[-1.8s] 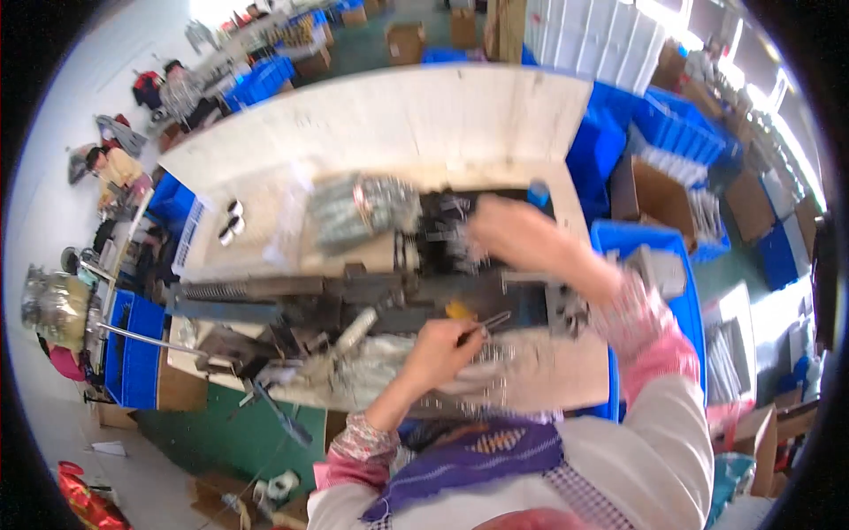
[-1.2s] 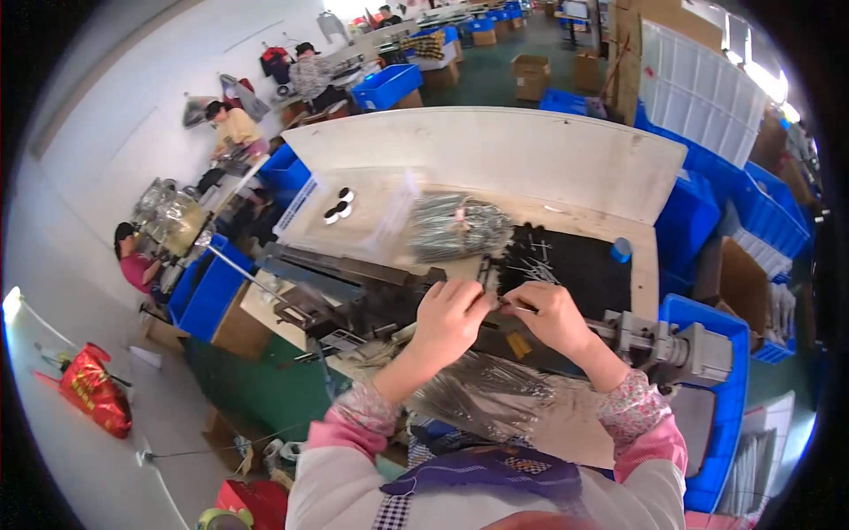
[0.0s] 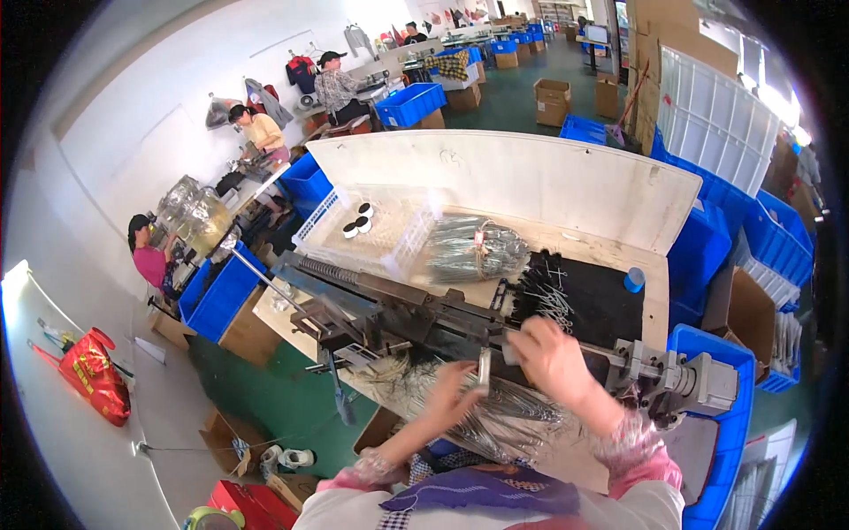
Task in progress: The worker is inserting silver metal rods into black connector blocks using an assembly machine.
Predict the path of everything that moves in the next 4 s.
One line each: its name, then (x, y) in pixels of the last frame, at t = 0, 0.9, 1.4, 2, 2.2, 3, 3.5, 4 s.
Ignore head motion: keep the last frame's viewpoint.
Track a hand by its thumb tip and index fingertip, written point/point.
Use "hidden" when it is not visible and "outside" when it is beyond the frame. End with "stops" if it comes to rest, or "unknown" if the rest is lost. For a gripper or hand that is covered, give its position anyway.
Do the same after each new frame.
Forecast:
small yellow tray: (537, 363) (545, 363) (548, 342) (551, 308) (529, 328) (526, 327) (526, 330) (521, 323)
flat metal comb: (512, 352) (550, 355) (549, 333) (547, 297) (552, 320) (529, 318) (530, 322) hidden
tuft of black bristles: hidden (411, 340) (554, 345) (531, 327) (531, 333) (522, 333) stops
left hand: (474, 390)/(466, 369) (398, 340)/(413, 348) (543, 350)/(543, 368) (529, 329)/(538, 343) (530, 331)/(540, 345) (488, 322)/(542, 323) (483, 316)/(530, 320) (477, 316)/(521, 325)
right hand: (522, 356)/(519, 346) (553, 365)/(563, 345) (558, 362)/(558, 354) (571, 315)/(564, 304) (546, 328)/(541, 322) (546, 329)/(537, 315) (545, 321)/(542, 319) (540, 338)/(540, 328)

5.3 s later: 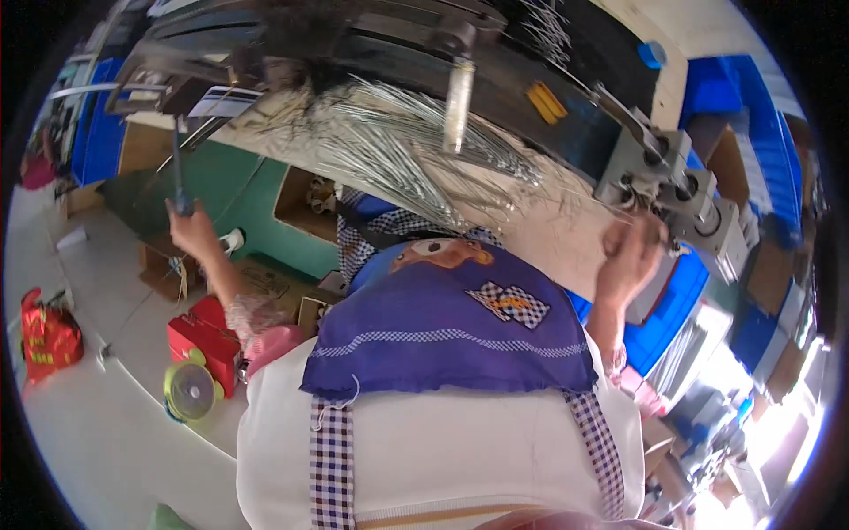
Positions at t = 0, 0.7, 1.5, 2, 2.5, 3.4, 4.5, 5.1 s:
small yellow tray: (545, 102) (545, 102) (545, 102) (545, 102) (544, 99) (541, 93) (619, 58) (529, 45)
flat metal comb: hidden hidden hidden (531, 47) (496, 28) hidden (667, 69) (565, 16)
white clamp lever: (458, 103) (458, 103) (458, 103) (458, 103) (377, 36) (455, 94) stops
blue-handled lever: (182, 201) (227, 186) stops
looped wire brush stem: (564, 73) (564, 73) outside hidden hidden hidden hidden hidden
looped wire brush stem: hidden hidden (504, 126) (491, 37) (505, 42) (527, 51) stops
tuft of black bristles: (519, 35) (519, 35) outside hidden hidden hidden hidden hidden
tuft of black bristles: hidden hidden hidden hidden hidden (285, 73) (583, 69) (528, 30)
left hand: (196, 201)/(169, 201) (424, 129)/(441, 126) (507, 139)/(495, 145) (485, 45)/(495, 45) (353, 4)/(423, 18) (266, 84)/(301, 95) (561, 68)/(562, 94) (506, 37)/(531, 70)
right hand: (630, 216)/(630, 208) (631, 105)/(621, 87) (590, 1)/outside (535, 55)/(544, 46) (490, 34)/(503, 27) (549, 110)/(552, 92) (645, 65)/(641, 49) (543, 35)/(532, 37)

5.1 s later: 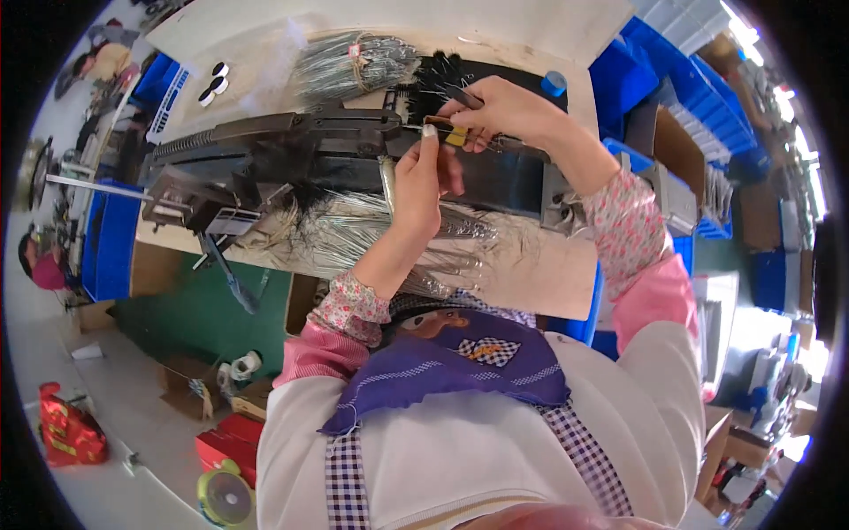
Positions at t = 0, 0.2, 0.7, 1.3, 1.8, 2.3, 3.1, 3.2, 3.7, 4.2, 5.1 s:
small yellow tray: (448, 131) (450, 132) (429, 131) (422, 127) (432, 129) (423, 124) (459, 179) stops
flat metal comb: (464, 97) (457, 106) (443, 122) (438, 123) (434, 124) (443, 189) (453, 267) hidden hidden hidden (515, 168)
blue-handled lever: (243, 295) (243, 295) (243, 295) (243, 295) (243, 295) (243, 295) (243, 295) (243, 295) (221, 319) (233, 313) (233, 313)
left hand: (428, 133)/(455, 151) (416, 123)/(475, 135) (372, 136)/(436, 127) (372, 131)/(433, 128) (365, 130)/(433, 127) (364, 125)/(423, 132) (395, 284)/(404, 257) (345, 281)/(337, 256) (230, 318)/(194, 314) (451, 233)/(469, 211) (389, 221)/(405, 225)
right hand: (453, 120)/(448, 124) (453, 123)/(445, 123) (460, 122)/(451, 116) (453, 137)/(438, 133) (453, 120)/(447, 115) (451, 140)/(446, 126) (449, 279)/(449, 256) (463, 274)/(467, 256) (478, 278)/(484, 273) (503, 251)/(502, 247) (527, 165)/(514, 143)

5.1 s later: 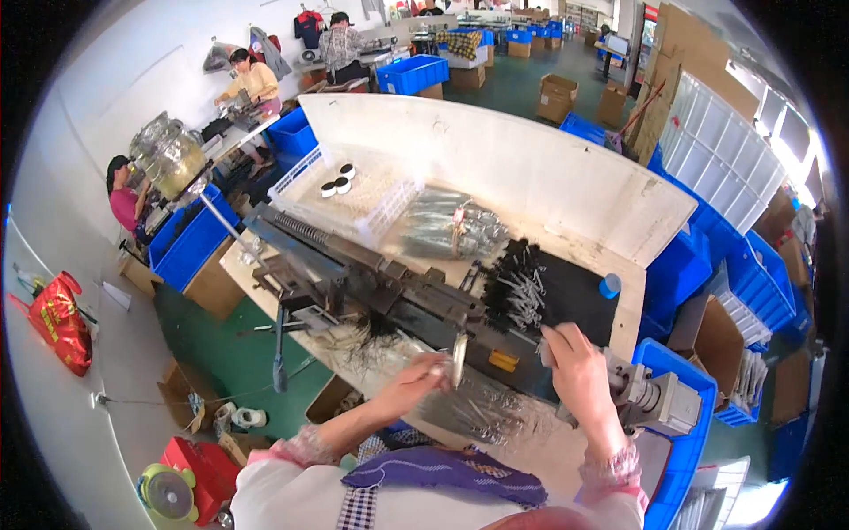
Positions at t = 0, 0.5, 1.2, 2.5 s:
flat metal comb: (547, 352) (508, 356) (522, 312) hidden
white clamp lever: (459, 359) (405, 304) (394, 305) hidden
looped wire brush stem: (517, 335) (500, 334) hidden hidden
left hand: (438, 364)/(449, 371) (366, 297)/(378, 303) (500, 318)/(499, 315) unknown
right hand: (557, 352)/(552, 333) (528, 348)/(523, 334) (524, 324)/(528, 318) unknown

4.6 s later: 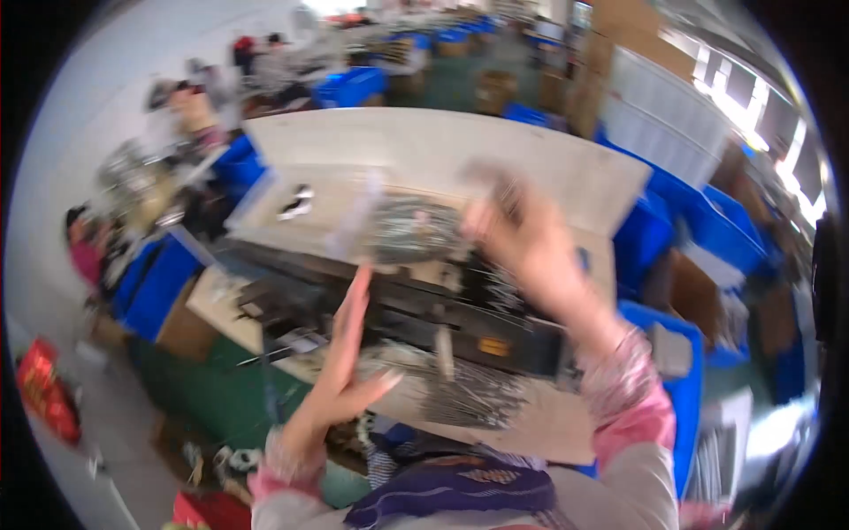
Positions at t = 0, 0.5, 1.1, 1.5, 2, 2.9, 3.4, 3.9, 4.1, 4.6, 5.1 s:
flat metal comb: (504, 196) (513, 88) (537, 368) (486, 393) (481, 398) (484, 327) (492, 340) (500, 331) (509, 330) (513, 341) hidden
blue-handled lever: (275, 406) (275, 406) (275, 406) (275, 406) (275, 406) (275, 406) (275, 406) (282, 380) (300, 392) stops
tuft of black bristles: hidden hidden hidden hidden hidden hidden hidden hidden hidden (345, 338) (510, 318)
left hand: (398, 371)/(364, 276) (333, 81)/(338, 89) (431, 402)/(450, 368) (462, 409)/(476, 379) (472, 411)/(485, 379) (404, 289)/(383, 228) (351, 346)/(365, 348) (282, 387)/(275, 383) (336, 363)/(329, 359) (341, 341)/(355, 348) (504, 325)/(512, 344)
right hand: (463, 218)/(470, 180) (511, 106)/(526, 119) (522, 389)/(501, 359) (472, 408)/(454, 397) (470, 416)/(459, 400) (496, 329)/(498, 325) (493, 344)/(503, 337) (502, 339)/(508, 336) (505, 337)/(514, 337) (505, 344)/(514, 342) (501, 346)/(509, 342)

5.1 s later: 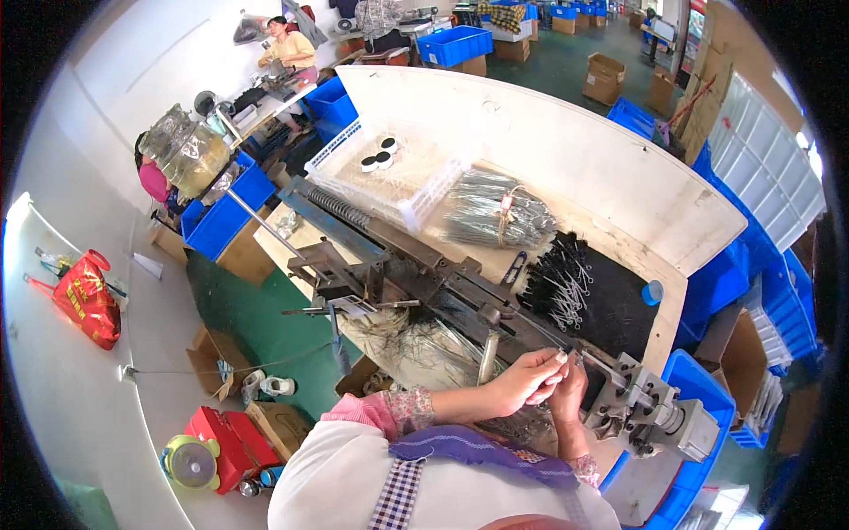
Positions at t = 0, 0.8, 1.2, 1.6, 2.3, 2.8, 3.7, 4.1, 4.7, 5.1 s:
flat metal comb: hidden hidden hidden hidden hidden hidden (572, 301) (557, 306) (533, 314) (556, 325)
tuft of black bristles: (568, 348) (565, 344) (566, 345) (566, 345) (566, 343) (558, 337) (542, 325) stops
left hand: (559, 353)/(560, 375) (555, 344)/(557, 364) (556, 343)/(556, 364) (556, 342)/(554, 364) (555, 340)/(552, 360) (549, 332)/(549, 350) (538, 325)/(542, 341) (518, 312)/(571, 334) (497, 306)/(555, 326) (507, 303)/(556, 331)
right hand: (550, 365)/(558, 364) (547, 365)/(557, 362) (545, 366)/(556, 363) (545, 367)/(556, 362) (545, 366)/(554, 362) (545, 380)/(552, 374) (558, 322)/(554, 311) (567, 319)/(564, 294) (552, 320)/(550, 315) (577, 333)/(571, 327)

